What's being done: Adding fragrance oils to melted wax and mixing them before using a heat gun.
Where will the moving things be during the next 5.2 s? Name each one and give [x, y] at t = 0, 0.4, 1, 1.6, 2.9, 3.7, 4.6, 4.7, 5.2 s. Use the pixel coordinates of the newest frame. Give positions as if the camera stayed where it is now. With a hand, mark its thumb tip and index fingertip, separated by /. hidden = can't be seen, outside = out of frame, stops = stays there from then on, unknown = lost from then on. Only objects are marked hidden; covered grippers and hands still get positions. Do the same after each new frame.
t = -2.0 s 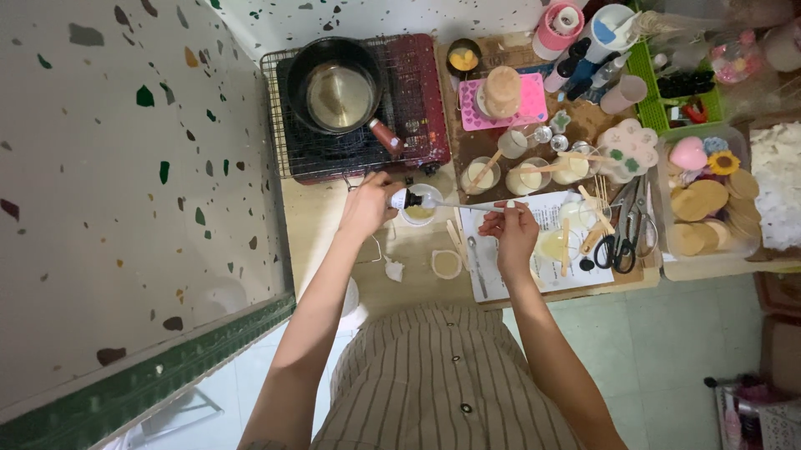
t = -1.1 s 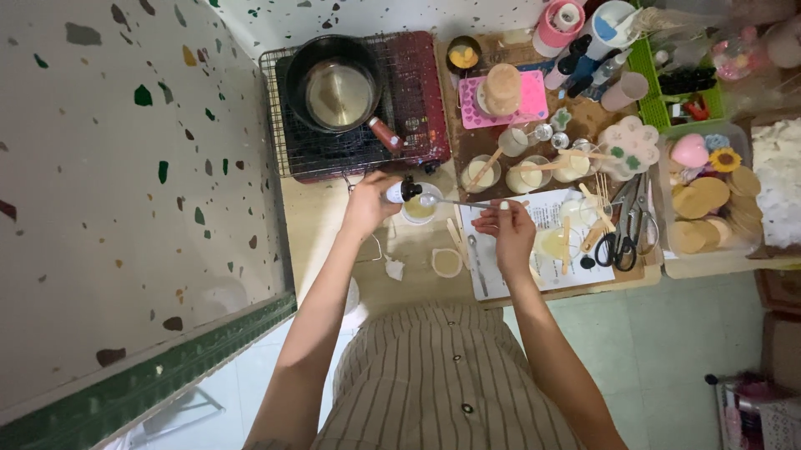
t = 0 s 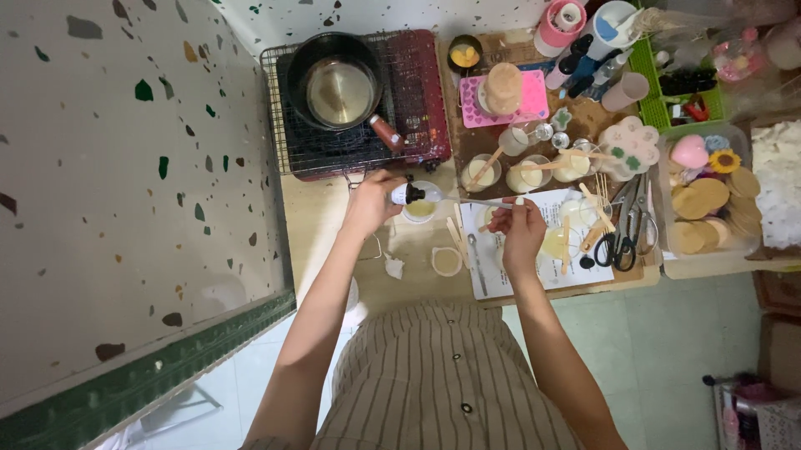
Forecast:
dark fragrance oil bottle with white label: [404, 195] [405, 195] [403, 196] [403, 195] [396, 212] [402, 213] [406, 224] [430, 229] [573, 258]
small black bottle cap: [586, 261] [586, 261] [586, 261] [586, 261] [586, 261] [586, 261] [574, 267] [582, 270] [642, 261]
long metal spoon: [474, 201] [475, 202] [473, 203] [473, 203] [426, 204] [426, 204] [443, 219] stops
left hand: [399, 209]/[406, 180] [396, 210]/[405, 183] [392, 211]/[403, 183] [394, 210]/[403, 183] [406, 226]/[400, 200] [412, 225]/[409, 205] [424, 243]/[415, 211] [445, 249]/[437, 214] [581, 282]/[587, 236]
right hand: [519, 203]/[506, 202] [518, 202]/[505, 202] [515, 202]/[501, 203] [515, 202]/[501, 203] [428, 205]/[427, 200] [426, 205]/[426, 198] [574, 269]/[578, 266] [584, 270]/[592, 265] [655, 267]/[655, 243]

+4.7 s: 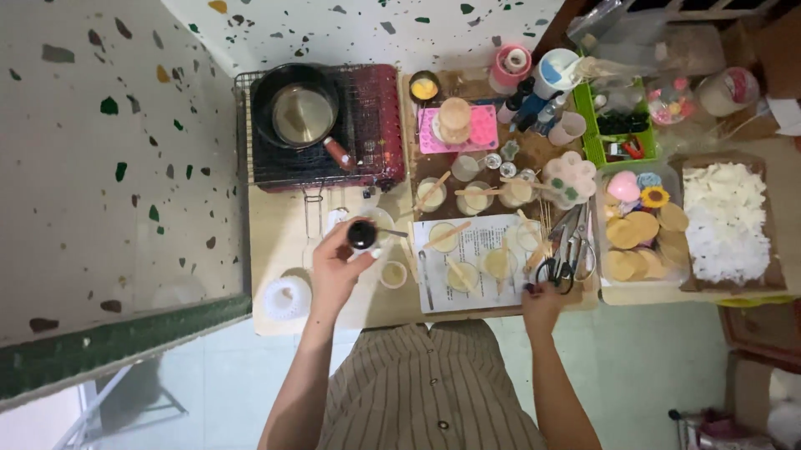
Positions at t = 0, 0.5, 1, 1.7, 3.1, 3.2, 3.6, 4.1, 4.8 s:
dark fragrance oil bottle with white label: [360, 236] [467, 265] [520, 256] [613, 180] [625, 169] [617, 167] [600, 86] [544, 101] [535, 99]
small black bottle cap: [529, 289] [514, 269] [563, 251] [690, 140] [704, 128] [694, 123] [645, 58] hidden hidden
left hand: [374, 255]/[367, 224] [480, 289]/[484, 248] [526, 281]/[527, 242] [623, 149]/[657, 141] [630, 147]/[641, 158] [620, 146]/[634, 154] [503, 178]/[492, 147] [339, 318]/[340, 322] [376, 252]/[357, 237]
right hand: [531, 289]/[539, 285] [532, 277]/[523, 254] [556, 264]/[548, 233] [679, 129]/[700, 133] [692, 99]/[702, 118] [680, 100]/[692, 118] [634, 44]/[643, 54] [541, 82]/[557, 80] [419, 240]/[417, 210]

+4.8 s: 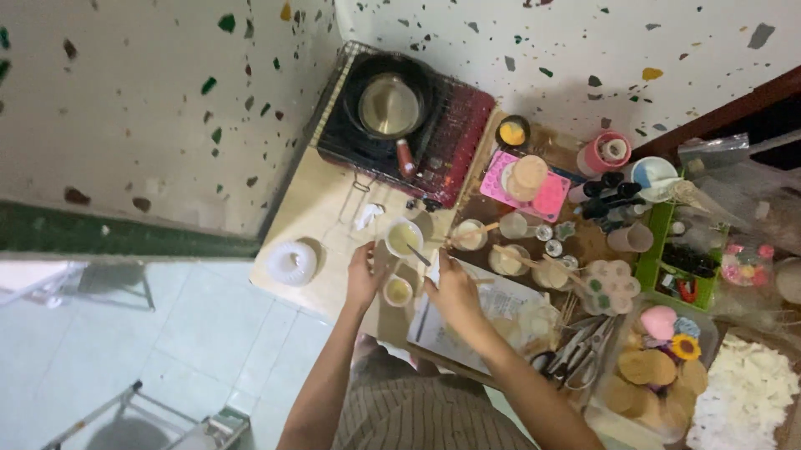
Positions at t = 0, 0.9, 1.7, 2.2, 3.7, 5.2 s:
long metal spoon: [418, 254] [406, 243] [402, 251] [391, 289] [382, 327] [381, 328]
translucent plastic cup of melted wax: [403, 240] [408, 241] [412, 246] [403, 277] [394, 306] [384, 308]
left hand: [385, 266]/[375, 244] [408, 258]/[406, 222] [409, 274]/[408, 227] [402, 305]/[401, 248] [392, 336]/[395, 273] [386, 339]/[386, 276]
right hand: [431, 279]/[442, 251] [407, 247]/[407, 240] [406, 266]/[402, 250] [396, 301]/[395, 284] [376, 345]/[381, 331] [379, 358]/[384, 349]

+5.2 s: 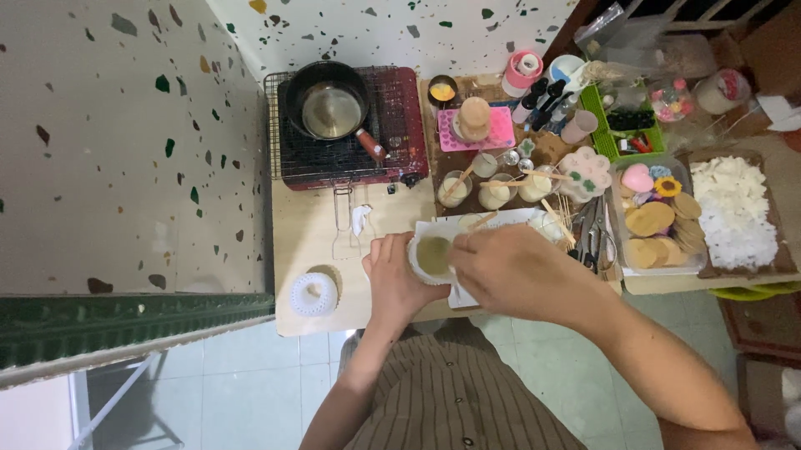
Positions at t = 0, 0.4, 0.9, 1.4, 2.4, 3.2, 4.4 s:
long metal spoon: [448, 256] [447, 258] [450, 254] [450, 250] [471, 252] [452, 253] [519, 275]
translucent plastic cup of melted wax: [433, 256] [435, 255] [437, 254] [439, 255] [432, 257] [437, 249] [485, 265]
left hand: [446, 290]/[417, 235] [447, 290]/[417, 234] [451, 288]/[420, 233] [452, 286]/[421, 233] [436, 271]/[406, 224] [445, 280]/[418, 227] [485, 293]/[460, 225]
right hand: [461, 281]/[461, 271] [459, 276]/[461, 267] [460, 278]/[459, 269] [461, 271]/[457, 259] [516, 303]/[494, 273] [462, 263]/[456, 254] [568, 327]/[555, 300]

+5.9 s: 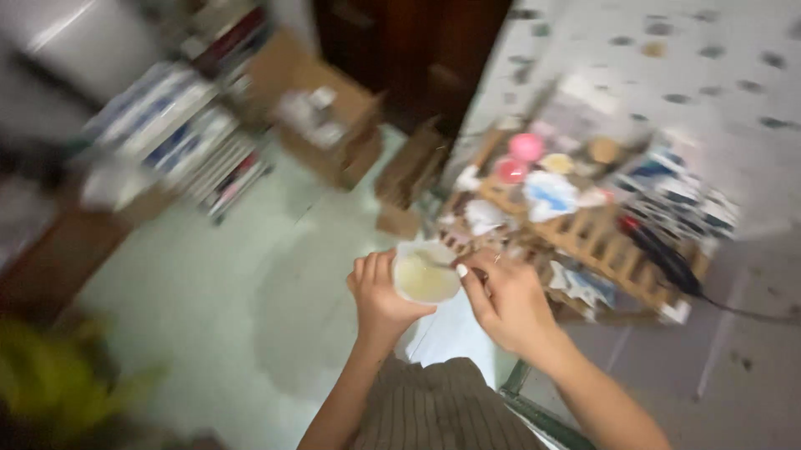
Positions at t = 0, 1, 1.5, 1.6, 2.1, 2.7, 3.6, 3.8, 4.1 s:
long metal spoon: [442, 264] [572, 216] [620, 222] [623, 226] [598, 228] [608, 236] [599, 230] stops
translucent plastic cup of melted wax: [425, 274] [542, 197] [582, 195] [586, 199] [583, 213] [584, 218] [581, 214] stops
black heat gun with red nozzle: [661, 255] [661, 255] [709, 268] [741, 261] [784, 239] outside [796, 195] [791, 197] [778, 203]
left hand: [434, 303]/[401, 252] [550, 215]/[536, 164] [574, 203]/[564, 152] [574, 209]/[565, 156] [575, 237]/[564, 177] [575, 242]/[563, 182] [563, 240]/[555, 191] stops
right hand: [465, 281]/[460, 273] [682, 280]/[669, 282] [764, 269]/[756, 273] outside outside outside [784, 251]/outside outside [779, 253]/outside

